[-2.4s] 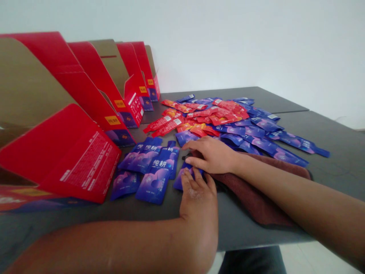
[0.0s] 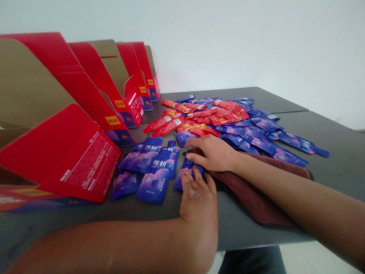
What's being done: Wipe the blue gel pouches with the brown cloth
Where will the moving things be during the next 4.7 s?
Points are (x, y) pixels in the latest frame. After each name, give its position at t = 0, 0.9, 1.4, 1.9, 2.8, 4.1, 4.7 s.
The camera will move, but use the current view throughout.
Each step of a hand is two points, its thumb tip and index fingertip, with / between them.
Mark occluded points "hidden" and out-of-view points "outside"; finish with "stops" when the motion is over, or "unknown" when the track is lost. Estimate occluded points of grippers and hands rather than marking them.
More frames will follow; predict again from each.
right hand: (188, 155)/(185, 147) (190, 154)/(187, 145) (190, 152)/(188, 144) (189, 156)/(186, 147) (186, 164)/(181, 155) stops

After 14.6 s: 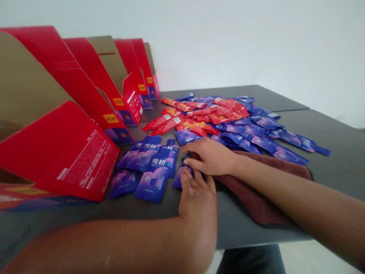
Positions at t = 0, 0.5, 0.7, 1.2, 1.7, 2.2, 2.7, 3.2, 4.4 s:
right hand: (186, 161)/(181, 154) (186, 161)/(181, 154) (186, 162)/(181, 155) (185, 159)/(183, 151) (186, 158)/(183, 150) (186, 162)/(181, 155) (185, 158)/(183, 151) (187, 152)/(187, 146) (187, 151)/(187, 144)

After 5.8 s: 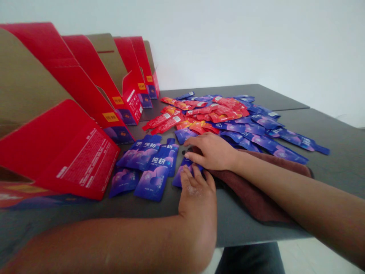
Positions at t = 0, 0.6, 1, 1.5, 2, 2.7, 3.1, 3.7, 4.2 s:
right hand: (186, 155)/(184, 146) (187, 150)/(187, 143) (186, 154)/(184, 145) (185, 156)/(184, 147) (187, 151)/(187, 143) (184, 161)/(181, 152) (189, 152)/(187, 144) (185, 162)/(179, 153) (188, 152)/(187, 143)

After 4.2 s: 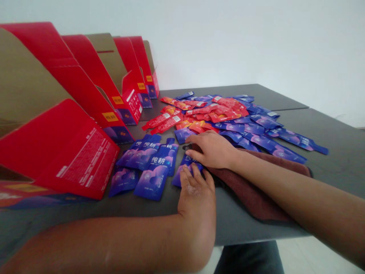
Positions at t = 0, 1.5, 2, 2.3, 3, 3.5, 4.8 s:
right hand: (188, 152)/(186, 143) (185, 158)/(181, 147) (183, 165)/(177, 153) (188, 152)/(185, 142) (187, 156)/(182, 146) (187, 156)/(181, 145) (187, 164)/(177, 152)

